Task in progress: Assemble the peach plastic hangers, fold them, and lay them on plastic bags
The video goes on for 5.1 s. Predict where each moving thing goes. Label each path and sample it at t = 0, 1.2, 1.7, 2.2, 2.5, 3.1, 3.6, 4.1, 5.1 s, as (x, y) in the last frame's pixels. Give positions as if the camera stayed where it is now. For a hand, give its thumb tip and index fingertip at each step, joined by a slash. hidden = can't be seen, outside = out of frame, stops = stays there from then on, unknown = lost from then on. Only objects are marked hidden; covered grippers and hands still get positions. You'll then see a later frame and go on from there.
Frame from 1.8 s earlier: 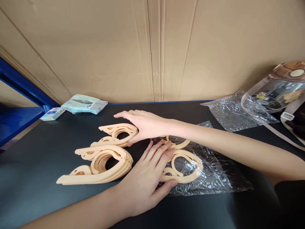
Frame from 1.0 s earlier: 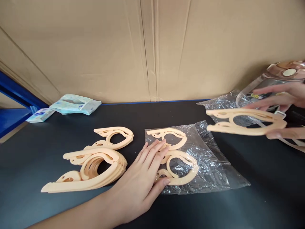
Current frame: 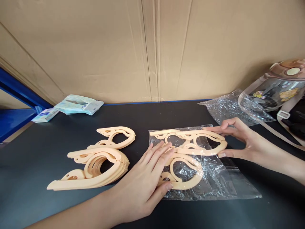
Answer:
peach folding hanger: (203, 142) (181, 143) (180, 142) stops
peach folding hanger: (116, 137) (116, 137) (116, 137) (116, 137) (116, 137) (114, 137) (228, 124) (249, 165) (219, 176)
left hand: (169, 183)/(176, 152) (159, 146)/(154, 129) (164, 151)/(154, 133) (161, 157)/(154, 135) (167, 179)/(173, 156) (165, 178)/(172, 155) (176, 192)/(171, 151) (177, 195)/(172, 149) (154, 172)/(151, 140)
right hand: (217, 151)/(222, 133) (200, 148)/(198, 134) (201, 145)/(197, 131) (217, 130)/(208, 127) (158, 129)/(154, 126) (123, 143)/(128, 140) (245, 141)/(246, 140) (265, 179)/(277, 186) (240, 179)/(221, 168)

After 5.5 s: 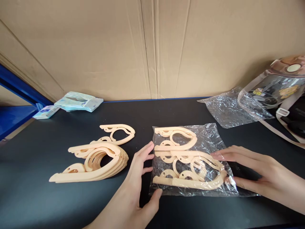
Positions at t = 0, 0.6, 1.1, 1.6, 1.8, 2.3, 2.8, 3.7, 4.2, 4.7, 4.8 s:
peach folding hanger: (198, 170) (186, 169) (183, 168) stops
peach folding hanger: (117, 134) (117, 134) (117, 134) (117, 134) (117, 134) (124, 129) (126, 124) (243, 120) (247, 157) (233, 153) (232, 152)
left hand: (154, 183)/(154, 145) (157, 175)/(157, 143) (156, 181)/(162, 150) (154, 188)/(163, 161) (147, 160)/(152, 134) (127, 136)/(135, 125) (121, 130)/(135, 114) (160, 126)/(166, 117) (154, 130)/(152, 134) (153, 132)/(154, 130) (155, 134)/(157, 134)
right hand: (226, 177)/(211, 161) (213, 174)/(200, 162) (209, 173)/(194, 158) (205, 174)/(190, 157) (209, 170)/(199, 161) (232, 146)/(227, 143) (230, 144)/(224, 142) (236, 135)/(236, 102) (247, 166)/(238, 137) (234, 165)/(225, 136) (237, 165)/(225, 135)

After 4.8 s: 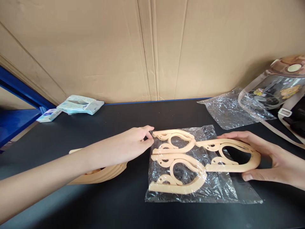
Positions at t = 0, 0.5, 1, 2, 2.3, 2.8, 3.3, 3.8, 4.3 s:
peach folding hanger: (231, 155) (209, 152) (193, 152) (182, 155) (185, 155) (185, 154) (161, 109) stops
clear plastic bag with hangers: (193, 166) (196, 167) (197, 165) (198, 164) (198, 164) (200, 164) (204, 165) (194, 161) (181, 160)
left hand: (153, 137)/(156, 136) (156, 144)/(154, 130) (153, 147)/(154, 128) (155, 145)/(151, 123) (175, 168)/(173, 140) (176, 166)/(177, 141) (181, 174)/(200, 153) (208, 204)/(214, 173) (194, 207)/(204, 191)
right hand: (236, 168)/(224, 137) (216, 169)/(209, 130) (208, 162)/(203, 127) (221, 151)/(214, 137) (229, 144)/(226, 136) (224, 146)/(216, 129) (221, 142)/(224, 132) (222, 153)/(206, 145) (189, 170)/(176, 138)

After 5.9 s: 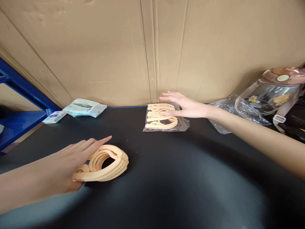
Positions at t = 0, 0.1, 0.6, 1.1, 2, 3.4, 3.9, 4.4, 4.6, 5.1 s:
stack of peach hangers: (102, 163) (104, 162) (115, 141) (124, 124) (122, 121) stops
crinkled clear plastic bag: (231, 113) (231, 113) (229, 123) (206, 172) (177, 174) (174, 167) (176, 165) (173, 171) stops
peach folding hanger: hidden hidden hidden hidden hidden hidden hidden (121, 120) (122, 117) (177, 136)
right hand: (167, 116)/(160, 99) (186, 99)/(180, 89) (239, 133)/(231, 130) outside/(193, 202) (215, 175)/(200, 167) (176, 187)/(153, 173) (210, 173)/(188, 157) (220, 152)/(208, 157) (215, 143)/(198, 140) (180, 152)/(173, 121)

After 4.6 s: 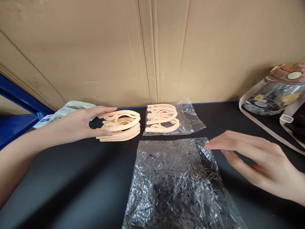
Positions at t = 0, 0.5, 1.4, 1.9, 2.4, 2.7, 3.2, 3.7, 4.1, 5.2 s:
peach folding hanger: (120, 121) (183, 147) (201, 158) (187, 159) (170, 155) (164, 158) (166, 159) stops
peach folding hanger: hidden hidden hidden hidden hidden hidden hidden (120, 124) (178, 152) (234, 172)
left hand: (115, 120)/(115, 108) (173, 161)/(176, 116) (138, 163)/(146, 142) (139, 162)/(145, 142) (139, 164)/(148, 144) (137, 163)/(147, 144) (123, 144)/(130, 125) (114, 128)/(114, 114) (161, 160)/(168, 129) (141, 169)/(156, 153)
right hand: (225, 153)/(207, 150) (187, 165)/(177, 129) (206, 171)/(196, 145) (206, 165)/(198, 146) (195, 160)/(189, 147) (195, 163)/(185, 151) (210, 146)/(204, 142) (213, 145)/(206, 140) (196, 178)/(186, 144) (239, 181)/(224, 153)

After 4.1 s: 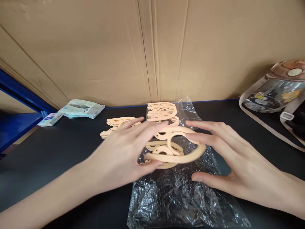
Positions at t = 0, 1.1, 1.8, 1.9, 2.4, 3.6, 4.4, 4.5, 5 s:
crinkled clear plastic bag: (180, 190) (180, 190) (180, 181) (180, 182) (179, 183) (188, 184) stops
peach folding hanger: (176, 145) (231, 166) (200, 183) (194, 186) (169, 192) (170, 198) stops
peach folding hanger: hidden (122, 125) (122, 125) (122, 125) (122, 125) (133, 124) (231, 156) (244, 160) (217, 156)
left hand: (161, 155)/(167, 125) (142, 164)/(156, 149) (144, 215)/(157, 156) (145, 219)/(159, 157) (149, 222)/(160, 157) (131, 134)/(133, 110) (139, 160)/(152, 147) (139, 162)/(151, 149) (142, 163)/(153, 152)
right hand: (194, 171)/(184, 139) (237, 176)/(222, 149) (226, 187)/(213, 161) (220, 189)/(208, 165) (212, 194)/(195, 177) (225, 161)/(214, 143) unknown

